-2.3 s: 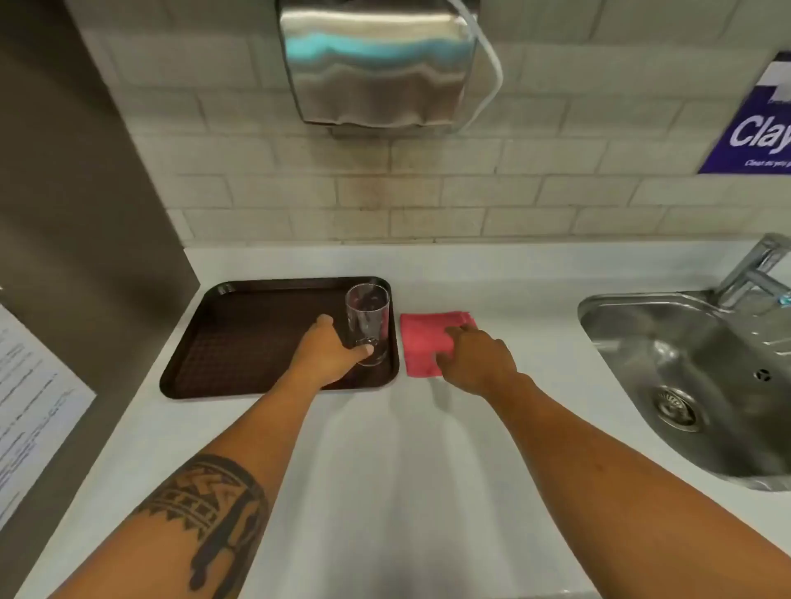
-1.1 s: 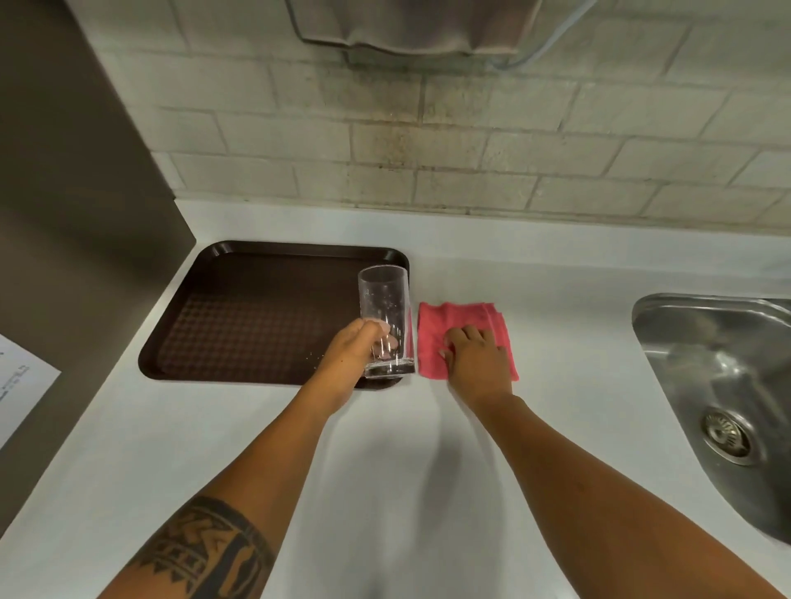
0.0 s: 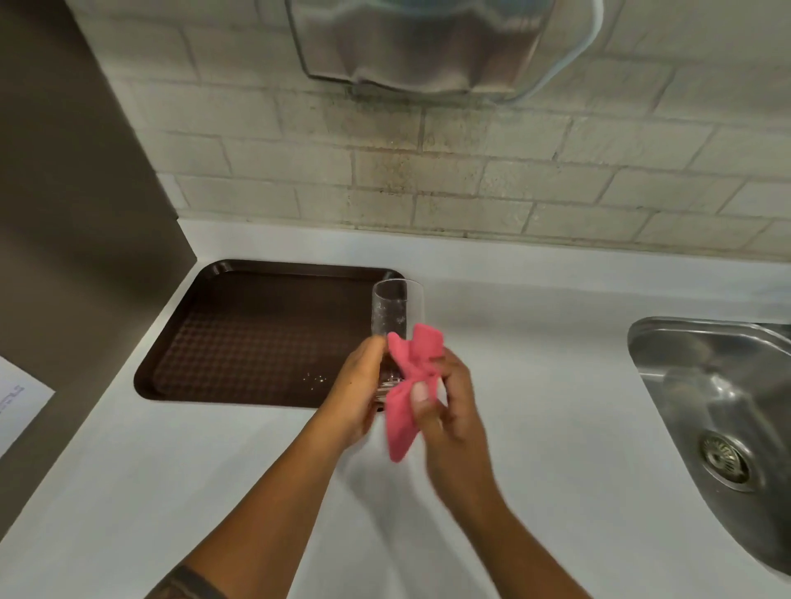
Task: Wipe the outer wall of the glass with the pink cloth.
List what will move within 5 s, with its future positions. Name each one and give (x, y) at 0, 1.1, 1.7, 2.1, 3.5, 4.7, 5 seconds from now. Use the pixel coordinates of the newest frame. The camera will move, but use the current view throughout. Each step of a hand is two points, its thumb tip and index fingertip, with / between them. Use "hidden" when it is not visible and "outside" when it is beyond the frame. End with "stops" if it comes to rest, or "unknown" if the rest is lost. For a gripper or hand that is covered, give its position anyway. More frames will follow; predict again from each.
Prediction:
clear drinking glass: (397, 331) (416, 323) (439, 335) (420, 316) (427, 331) (453, 346) (456, 347)
pink cloth: (413, 385) (428, 378) (453, 304) (432, 346) (434, 297) (470, 308) (478, 306)
left hand: (396, 345)/(413, 365) (397, 304)/(426, 329) (421, 312)/(446, 320) (396, 301)/(415, 324) (409, 309)/(440, 309) (423, 319)/(454, 345) (468, 331)/(456, 347)
right hand: (416, 385)/(412, 364) (425, 381)/(446, 326) (466, 258)/(448, 250) (425, 341)/(452, 295) (427, 290)/(448, 240) (472, 240)/(452, 274) (490, 234)/(462, 267)

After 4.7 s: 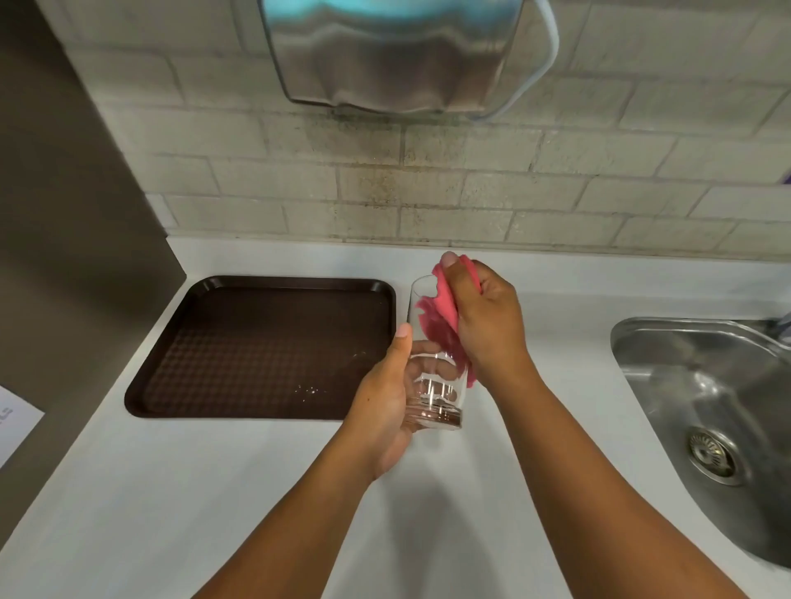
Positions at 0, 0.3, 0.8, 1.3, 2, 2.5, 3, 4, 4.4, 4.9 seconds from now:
clear drinking glass: (438, 352) (439, 352) (410, 321) (423, 336) (423, 338) (412, 329) (442, 345) (426, 327) (435, 328) (433, 322)
pink cloth: (452, 315) (460, 312) (420, 356) (444, 319) (442, 331) (426, 319) (462, 345) (432, 325) (459, 350) (450, 318)
left hand: (407, 327)/(440, 351) (449, 336)/(442, 353) (408, 303)/(413, 324) (407, 303)/(428, 324) (405, 304)/(425, 323) (412, 298)/(431, 310) (418, 303)/(433, 332) (417, 308)/(436, 315) (414, 283)/(438, 315) (428, 289)/(449, 304)
right hand: (450, 250)/(434, 282) (468, 244)/(444, 276) (417, 358)/(432, 302) (457, 284)/(460, 244) (444, 277)/(450, 238) (420, 302)/(438, 246) (490, 286)/(461, 284) (418, 330)/(425, 270) (468, 317)/(469, 279) (428, 317)/(436, 262)

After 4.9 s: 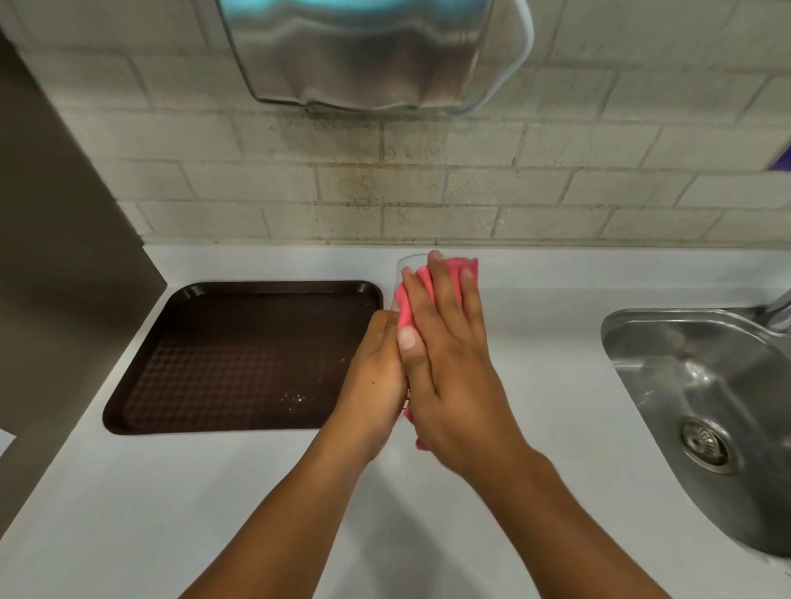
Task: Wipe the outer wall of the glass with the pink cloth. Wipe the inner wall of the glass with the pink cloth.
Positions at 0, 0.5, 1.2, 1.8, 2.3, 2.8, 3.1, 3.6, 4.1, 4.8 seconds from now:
clear drinking glass: (415, 327) (438, 345) (422, 337) (419, 341) (421, 344) (427, 351) (432, 344) (437, 338) (420, 336) (445, 369)
pink cloth: (430, 324) (461, 338) (420, 392) (439, 356) (440, 321) (452, 370) (445, 398) (463, 382) (441, 423) (468, 322)
left hand: (407, 293)/(431, 308) (410, 308)/(438, 344) (395, 315)/(424, 333) (401, 311)/(420, 325) (410, 327)/(430, 339) (408, 318)/(432, 337) (402, 312)/(430, 329) (461, 312)/(424, 295) (445, 313)/(403, 289) (456, 332)/(456, 344)
right hand: (407, 324)/(415, 266) (492, 285)/(453, 288) (424, 375)/(456, 320) (452, 315)/(453, 277) (417, 329)/(426, 270) (468, 316)/(414, 331) (472, 335)/(414, 343) (492, 326)/(451, 325) (459, 373)/(422, 389) (480, 262)/(451, 293)

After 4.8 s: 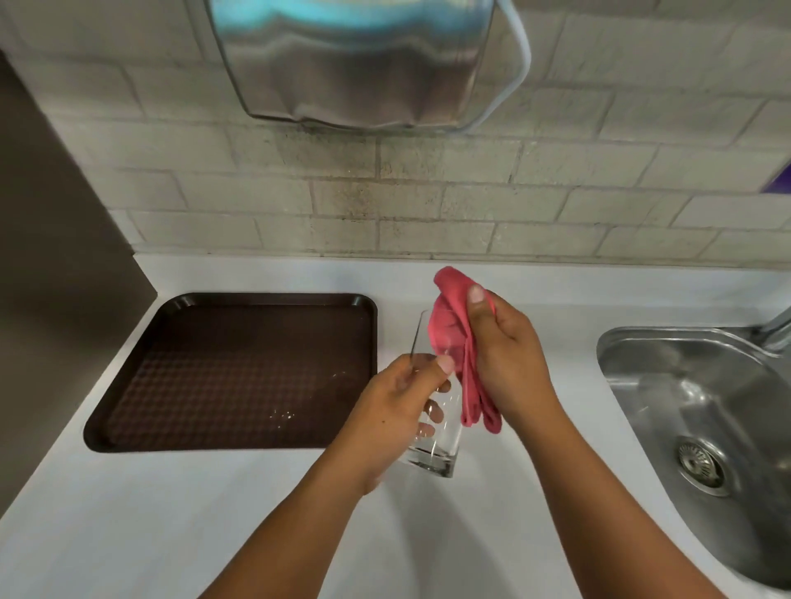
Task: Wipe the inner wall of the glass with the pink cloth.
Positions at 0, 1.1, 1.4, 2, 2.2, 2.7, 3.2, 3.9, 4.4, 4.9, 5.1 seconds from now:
clear drinking glass: (438, 393) (429, 376) (413, 356) (435, 366) (421, 356) (417, 360) (394, 334) (396, 342) (412, 348) (419, 361) (418, 361)
pink cloth: (462, 346) (462, 332) (435, 413) (464, 371) (451, 395) (426, 326) (395, 357) (397, 371) (434, 360) (432, 400) (444, 400)
left hand: (449, 356)/(450, 366) (418, 351)/(460, 372) (405, 335)/(433, 354) (415, 348)/(449, 358) (403, 336)/(440, 354) (400, 334)/(443, 344) (381, 324)/(414, 327) (386, 322)/(423, 335) (389, 322)/(422, 343) (391, 337)/(405, 334) (413, 332)/(401, 328)
right hand: (475, 285)/(445, 315) (487, 288)/(451, 283) (438, 422)/(454, 354) (470, 344)/(442, 339) (443, 376)/(452, 329) (417, 310)/(435, 259) (391, 377)/(403, 313) (395, 372)/(416, 310) (444, 302)/(412, 308) (462, 347)/(415, 356) (465, 357)/(444, 347)

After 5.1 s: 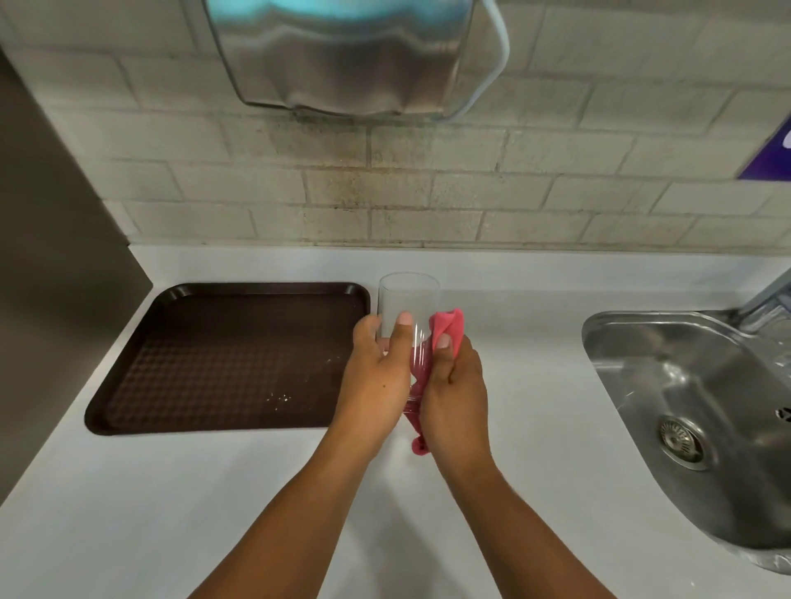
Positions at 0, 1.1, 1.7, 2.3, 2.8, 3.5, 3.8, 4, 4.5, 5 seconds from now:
clear drinking glass: (408, 338) (406, 346) (424, 368) (393, 321) (408, 338) (407, 323) (397, 312) (408, 320) (403, 329) (420, 346)
pink cloth: (433, 373) (421, 322) (447, 347) (397, 434) (417, 314) (417, 416) (412, 399) (421, 332) (414, 343) (439, 343)
left hand: (403, 309)/(392, 309) (393, 318)/(422, 321) (392, 333)/(416, 340) (411, 305)/(405, 305) (389, 325)/(425, 326) (411, 301)/(408, 298) (395, 291)/(406, 321) (402, 294)/(404, 302) (377, 303)/(416, 310) (404, 306)/(433, 324)
right hand: (452, 332)/(433, 324) (412, 305)/(447, 257) (446, 273)/(424, 284) (420, 347)/(394, 342) (404, 321)/(456, 262) (442, 350)/(397, 351) (410, 360)/(437, 316) (402, 349)/(430, 293) (414, 312)/(439, 270) (443, 277)/(444, 262)

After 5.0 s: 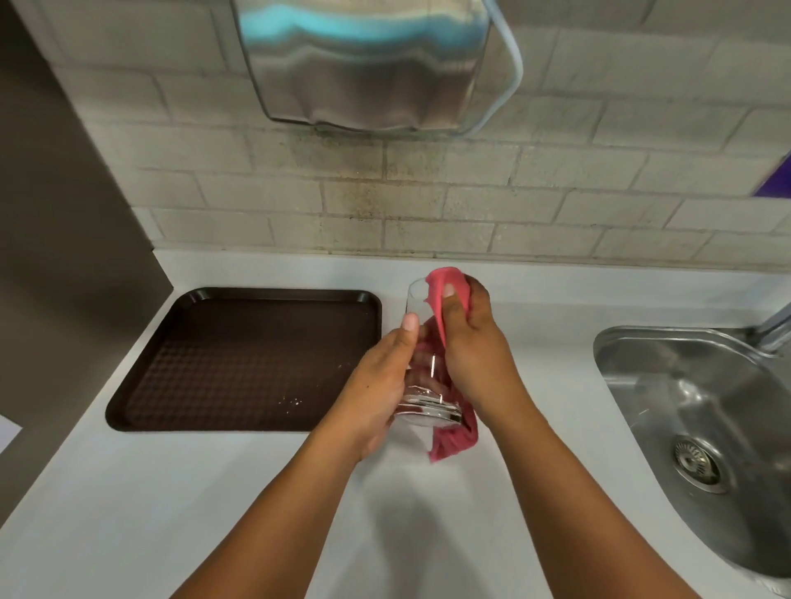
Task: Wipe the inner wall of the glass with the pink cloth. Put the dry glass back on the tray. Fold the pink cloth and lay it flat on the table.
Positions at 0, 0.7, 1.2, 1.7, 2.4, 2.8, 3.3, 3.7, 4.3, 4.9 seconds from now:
clear drinking glass: (431, 353) (375, 335) (345, 345) (345, 339) stops
pink cloth: (450, 352) (487, 391) (495, 389) (475, 376) (436, 430) (448, 389) (454, 403) (445, 389) (426, 344) (420, 310)
left hand: (416, 314)/(444, 333) (391, 357)/(369, 311) (362, 363)/(340, 329) (426, 350)/(465, 384) (429, 396)/(439, 394) (413, 386)/(434, 369) (415, 395)/(415, 364) (453, 435)/(446, 386) (423, 364)/(414, 335) (410, 334)/(411, 300)
right hand: (455, 287)/(456, 272) (531, 298)/(473, 317) (502, 330)/(480, 306) (497, 318)/(448, 315) (468, 414)/(450, 403) (483, 401)/(476, 385) (503, 399)/(466, 383) (437, 432)/(449, 391) (427, 369)/(432, 334) (415, 340)/(426, 301)

